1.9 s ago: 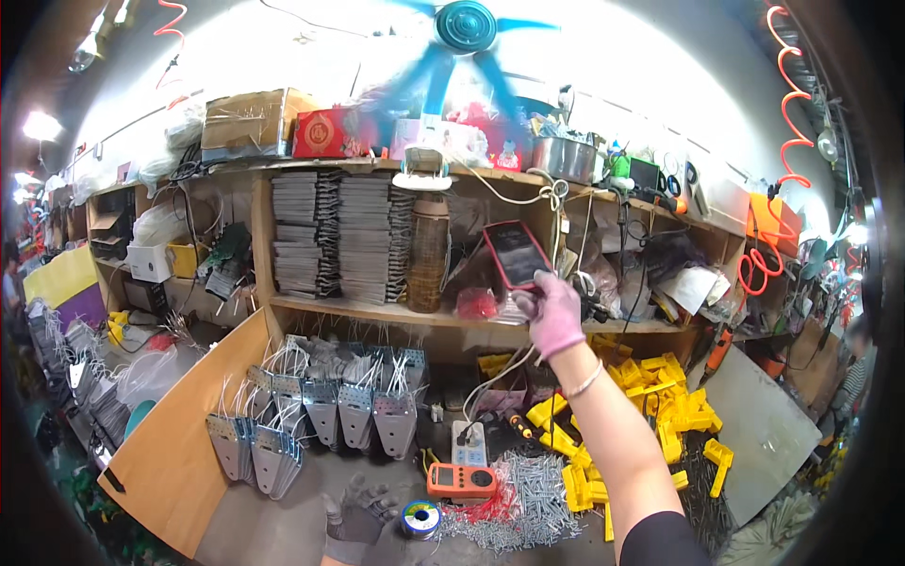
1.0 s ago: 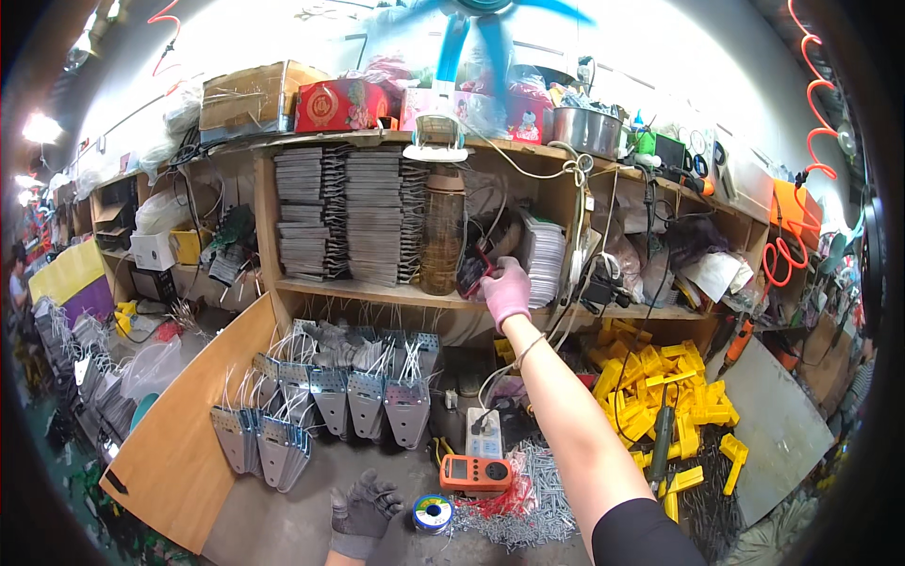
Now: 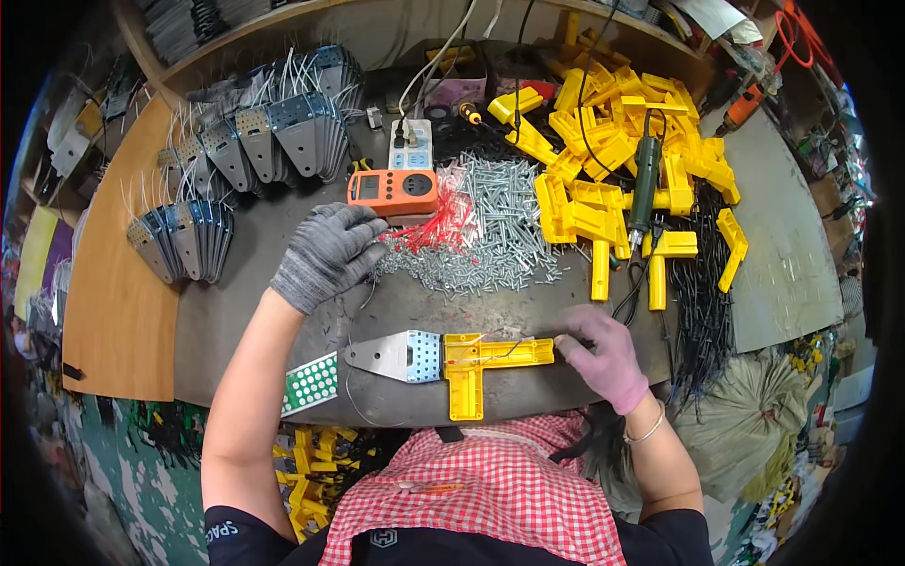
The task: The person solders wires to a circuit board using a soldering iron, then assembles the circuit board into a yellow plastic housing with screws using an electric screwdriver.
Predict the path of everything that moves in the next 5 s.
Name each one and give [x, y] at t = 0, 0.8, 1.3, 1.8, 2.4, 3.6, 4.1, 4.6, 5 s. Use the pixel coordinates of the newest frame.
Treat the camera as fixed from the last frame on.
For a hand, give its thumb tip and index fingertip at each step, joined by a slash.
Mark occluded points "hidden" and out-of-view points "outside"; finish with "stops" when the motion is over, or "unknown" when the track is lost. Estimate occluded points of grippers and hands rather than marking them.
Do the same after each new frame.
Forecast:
yellow housing half with metal heating plate: [458, 358] [468, 368] [485, 365] [486, 363] [475, 365] stops
black power cord: [625, 304] [604, 310] [598, 309] [600, 313] [593, 317] [610, 323] [598, 325] [599, 324] [590, 329]
left hand: [374, 250]/[382, 225] [477, 345]/[476, 331] [473, 351]/[479, 333] [473, 350]/[479, 330] [486, 367]/[487, 347] [483, 375]/[486, 358] stops
right hand: [564, 343]/[566, 328] [510, 333]/[504, 331] [506, 333]/[503, 331] [507, 344]/[500, 332] [509, 354]/[510, 348] [527, 351]/[517, 343] [511, 355]/[514, 350] [515, 354]/[516, 351] [504, 364]/[507, 357]

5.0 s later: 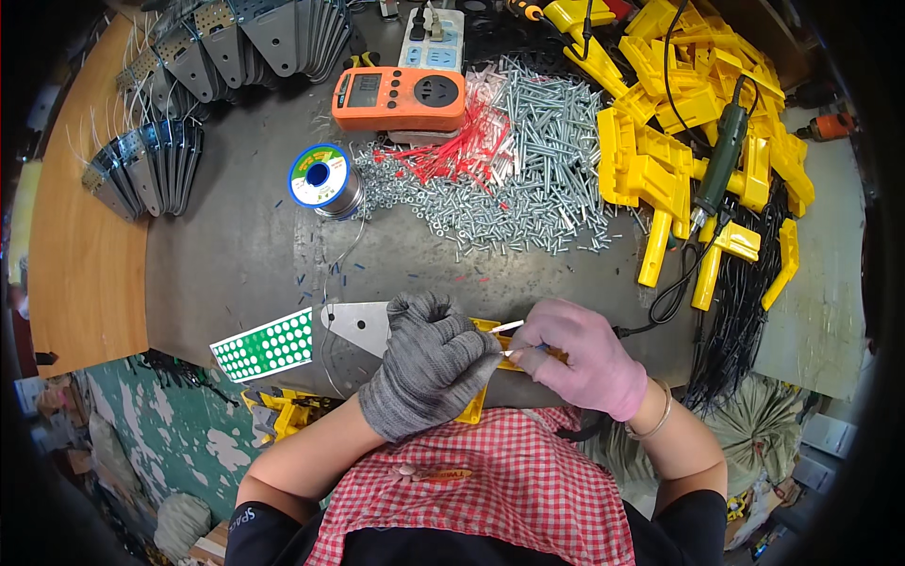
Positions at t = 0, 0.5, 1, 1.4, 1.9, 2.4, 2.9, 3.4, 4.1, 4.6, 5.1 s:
black and yellow soldering iron: [525, 10] [525, 10] [525, 10] [525, 10] [630, 63] [575, 222] [565, 222] [545, 225] [609, 75] [528, 26] [528, 26]
yellow housing half with metal heating plate: [486, 338] [485, 338] [486, 334] [494, 354] [492, 350] [497, 353] [497, 351] [496, 355] [492, 356] [488, 348] [494, 348]
black power cord: [631, 331] [630, 332] [641, 325] [613, 330] [613, 330] [613, 330] [613, 330] [613, 330] [613, 330] [613, 330] [643, 327]
left hand: [488, 367]/[489, 348] [483, 361]/[492, 347] [482, 360]/[487, 343] [474, 347]/[481, 337] [465, 339]/[472, 326] [474, 343]/[482, 332] [474, 344]/[481, 332] [471, 343]/[479, 335] [479, 358]/[484, 342] [468, 347]/[474, 337] [473, 353]/[482, 340]
right hand: [520, 362]/[525, 351] [518, 358]/[521, 351] [529, 352]/[535, 344] [495, 148]/[518, 114] [606, 59]/[620, 48] [576, 168]/[567, 181] [557, 172]/[561, 178] [534, 178]/[542, 186] [594, 92]/[607, 59] [526, 174]/[526, 153] [530, 346]/[530, 332]

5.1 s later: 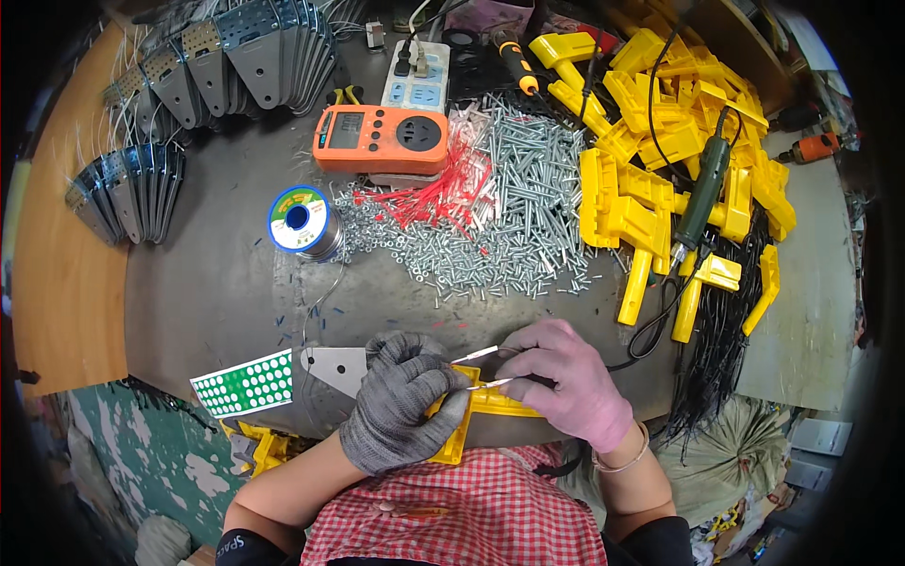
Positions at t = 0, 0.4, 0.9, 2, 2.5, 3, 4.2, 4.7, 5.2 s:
yellow housing half with metal heating plate: [474, 392] [471, 393] [461, 383] stops
black power cord: [622, 364] [613, 369] [611, 368] [619, 371] [605, 377] [626, 375] [600, 379] [614, 374] [601, 379]
left hand: [453, 396]/[461, 386] [451, 399]/[459, 388] [443, 406]/[458, 389] [448, 422]/[458, 400] [473, 434]/[490, 399] [458, 433]/[468, 403] [466, 430]/[468, 421] [467, 429]/[469, 421] [470, 425]/[470, 411]
right hand: [510, 390]/[509, 376] [502, 400]/[504, 388] [502, 394]/[501, 381] [514, 401]/[517, 385] [504, 413]/[503, 398] [528, 414]/[535, 398] [503, 421]/[506, 412] stops

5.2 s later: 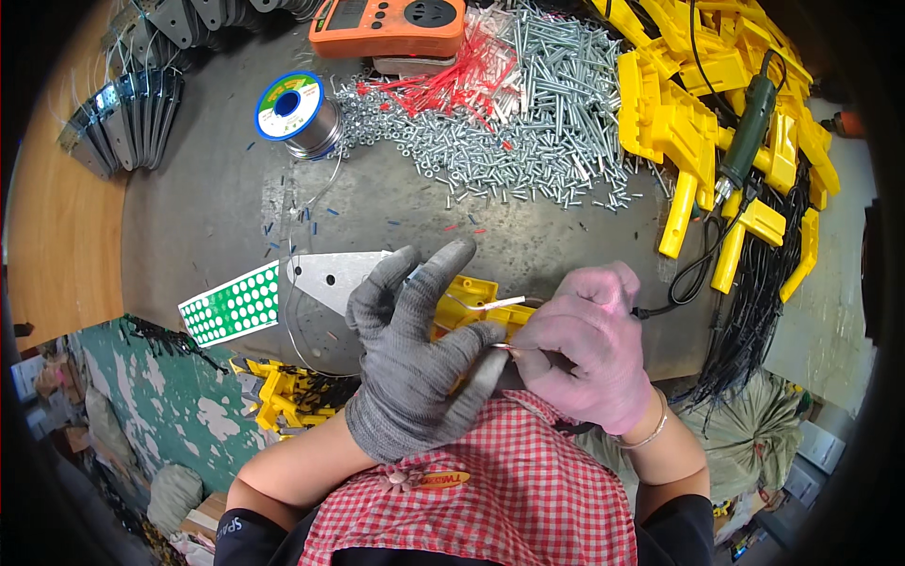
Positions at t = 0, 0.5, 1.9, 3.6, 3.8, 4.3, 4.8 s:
black and yellow soldering iron: hidden hidden [594, 212] [550, 205] [583, 198] [612, 212] [690, 172]
black power cord: [643, 311] [599, 309] stops
left hand: [481, 358]/[482, 340] [463, 354]/[463, 339] [467, 357]/[468, 348] [428, 370]/[452, 357] [427, 372]/[451, 357] [429, 372]/[452, 360] [440, 363]/[444, 368]
right hand: [525, 350]/[527, 346] [570, 126]/[564, 102] [587, 165]/[580, 152] [549, 138]/[545, 173] [578, 140]/[570, 163] [608, 174]/[607, 154] [724, 120]/[703, 110]

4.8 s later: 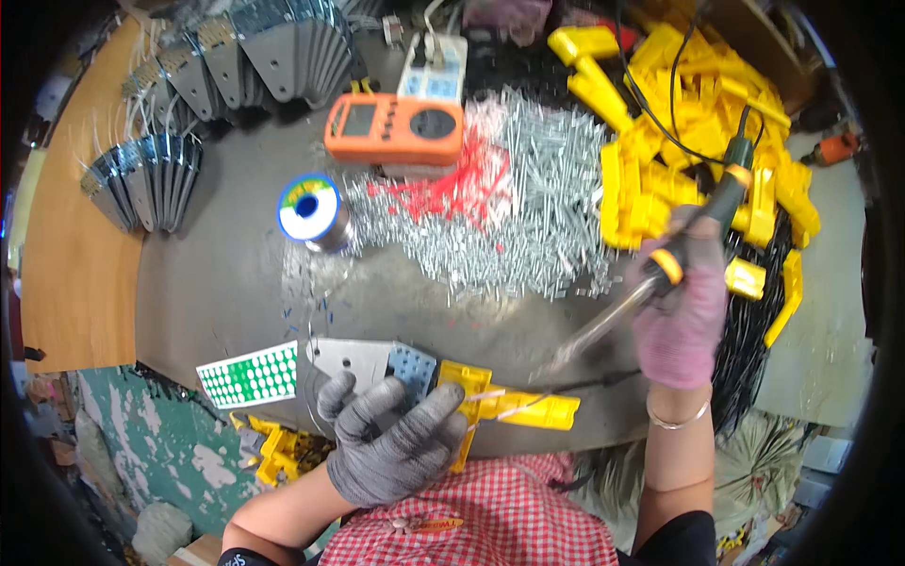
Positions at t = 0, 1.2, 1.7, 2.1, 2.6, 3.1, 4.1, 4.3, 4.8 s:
black and yellow soldering iron: [665, 269] [538, 55] stops
yellow housing half with metal heating plate: [464, 388] [466, 393] [467, 395] [466, 390] [459, 386] [454, 378] [450, 375] [456, 377] [459, 381]
small green-handled screwdriver: hidden hidden hidden hidden hidden hidden [665, 272] [664, 288] [664, 368]
black power cord: [612, 378] [630, 375] [617, 384] [627, 382] [630, 392] stops
left hand: [445, 436]/[448, 441] [445, 439]/[461, 423] [446, 437]/[460, 421] [458, 428]/[462, 412] [451, 449]/[479, 427] [452, 441]/[476, 423] [455, 417]/[465, 406] [457, 418]/[472, 411] [452, 425]/[471, 412]
right hand: [698, 217]/[681, 207] [531, 424]/[532, 409] [522, 432]/[520, 418] [523, 433]/[519, 417] [494, 412]/[496, 404] [494, 400]/[496, 386] [695, 286]/[697, 279] [677, 299]/[689, 288] [672, 386]/[687, 364]

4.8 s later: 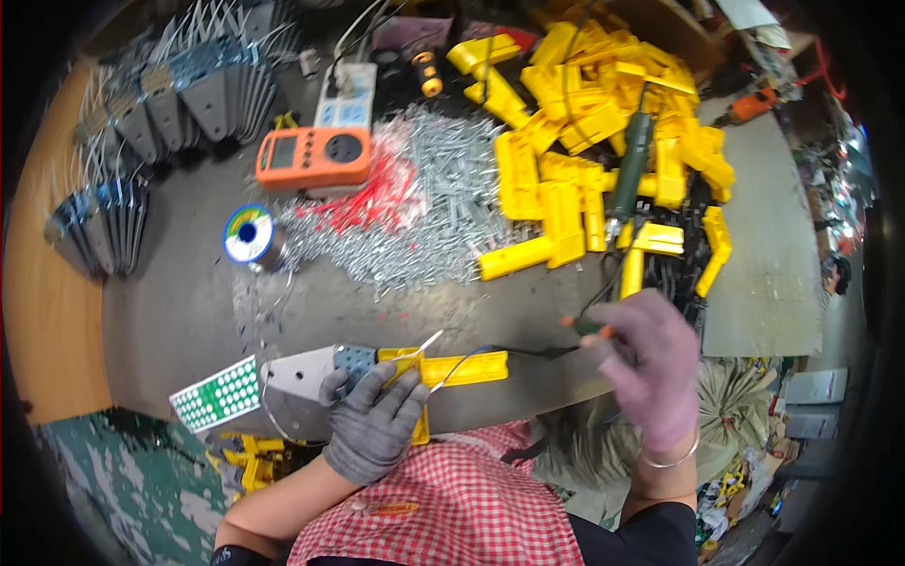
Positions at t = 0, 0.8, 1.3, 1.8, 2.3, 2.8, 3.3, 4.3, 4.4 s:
yellow housing half with metal heating plate: [403, 368] [412, 366] [404, 377] [389, 399] [410, 374] [412, 374] [435, 365] [392, 372] [393, 372]
small green-handled screwdriver: [588, 327] hidden hidden hidden [447, 226] stops
black power cord: [552, 352] [552, 352] [552, 352] [552, 352] [552, 349] [512, 365] [577, 326] [548, 349] [548, 349]
left hand: [404, 408]/[418, 393] [420, 420]/[428, 395] [480, 382]/[480, 303] [409, 346]/[404, 266] [398, 380]/[395, 371] [393, 385]/[395, 367] [448, 388]/[468, 352] [411, 434]/[414, 419] [413, 436]/[412, 421]
right hand: [589, 336]/[598, 314] [504, 353]/[492, 386] [419, 389]/[393, 354] [457, 361]/[446, 361] [559, 358]/[559, 340] [519, 370]/[518, 358] [512, 368]/[508, 350] [430, 342]/[443, 332] [484, 294]/[507, 277]

